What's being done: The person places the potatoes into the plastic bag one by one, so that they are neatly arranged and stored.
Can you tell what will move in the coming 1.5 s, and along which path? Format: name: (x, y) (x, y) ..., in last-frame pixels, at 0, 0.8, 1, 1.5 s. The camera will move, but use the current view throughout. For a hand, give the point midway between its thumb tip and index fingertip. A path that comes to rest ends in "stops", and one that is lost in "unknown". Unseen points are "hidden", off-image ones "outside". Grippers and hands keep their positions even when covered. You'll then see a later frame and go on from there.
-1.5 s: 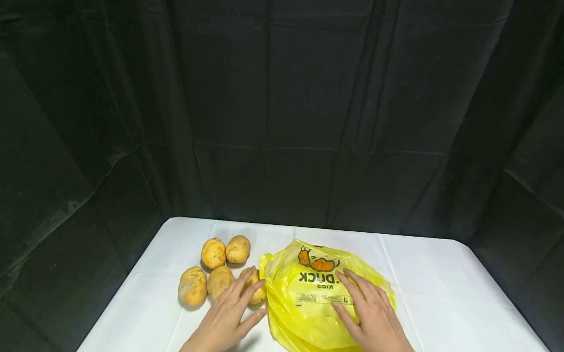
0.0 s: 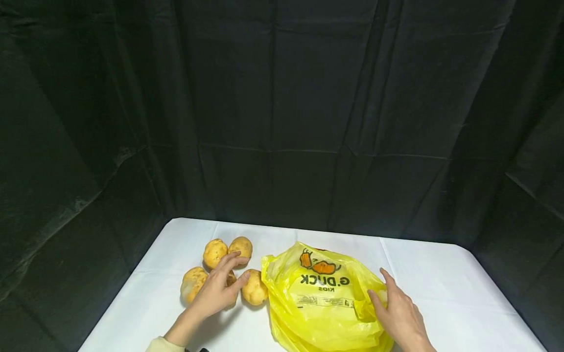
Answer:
left hand: (262, 262) (258, 246) (256, 243) (254, 241)

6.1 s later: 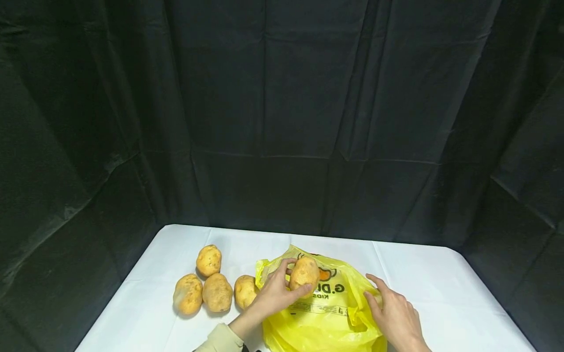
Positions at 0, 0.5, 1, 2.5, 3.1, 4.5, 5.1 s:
yellow-brown potato: (305, 275) (308, 281) (311, 283) (325, 282) (330, 282) (325, 279) (325, 279)
left hand: (314, 267) (317, 271) (320, 273) (334, 271) (337, 270) (328, 267) (323, 272)

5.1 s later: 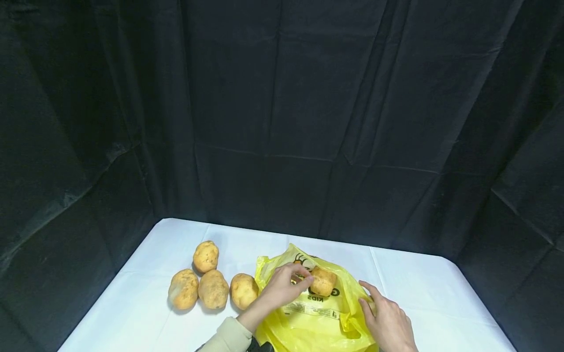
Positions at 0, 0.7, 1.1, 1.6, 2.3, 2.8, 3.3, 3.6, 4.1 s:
left hand: (321, 274) (310, 271) (307, 272) (303, 271) (294, 265) (285, 262) (277, 261) (274, 262) (269, 262)

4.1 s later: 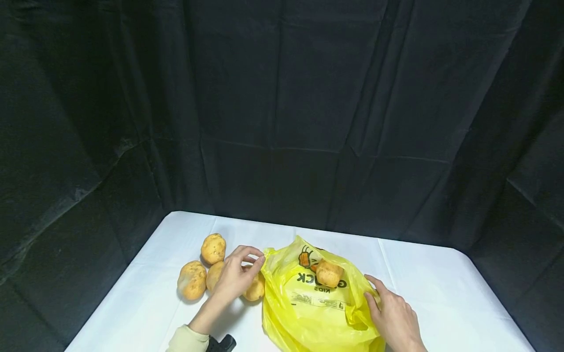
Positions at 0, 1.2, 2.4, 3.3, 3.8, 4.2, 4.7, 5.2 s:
yellow speckled potato: (213, 249) (213, 249) (214, 248) (215, 249) (217, 249) (215, 246) (216, 241) (218, 237)
left hand: (275, 254) (246, 238) (228, 240) (225, 242) (227, 243) (226, 241) (228, 238) (231, 234)

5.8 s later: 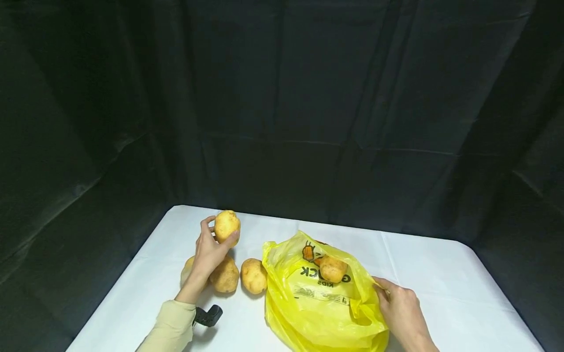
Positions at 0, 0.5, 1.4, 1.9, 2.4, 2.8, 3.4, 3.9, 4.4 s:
yellow speckled potato: (227, 227) (233, 232) (249, 246) (263, 256) (278, 264) (291, 265) (301, 265) (303, 263) (306, 260)
left hand: (239, 222) (244, 225) (258, 240) (272, 249) (288, 254) (299, 256) (309, 255) (311, 253) (313, 250)

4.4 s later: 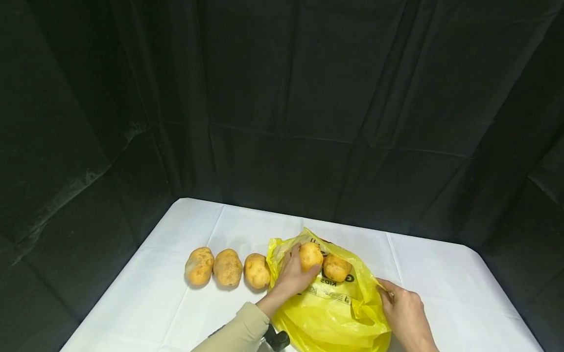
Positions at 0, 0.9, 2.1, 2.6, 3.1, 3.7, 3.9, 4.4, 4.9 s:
left hand: (318, 248) (321, 245) (320, 251) (309, 254) (289, 251) (273, 252) stops

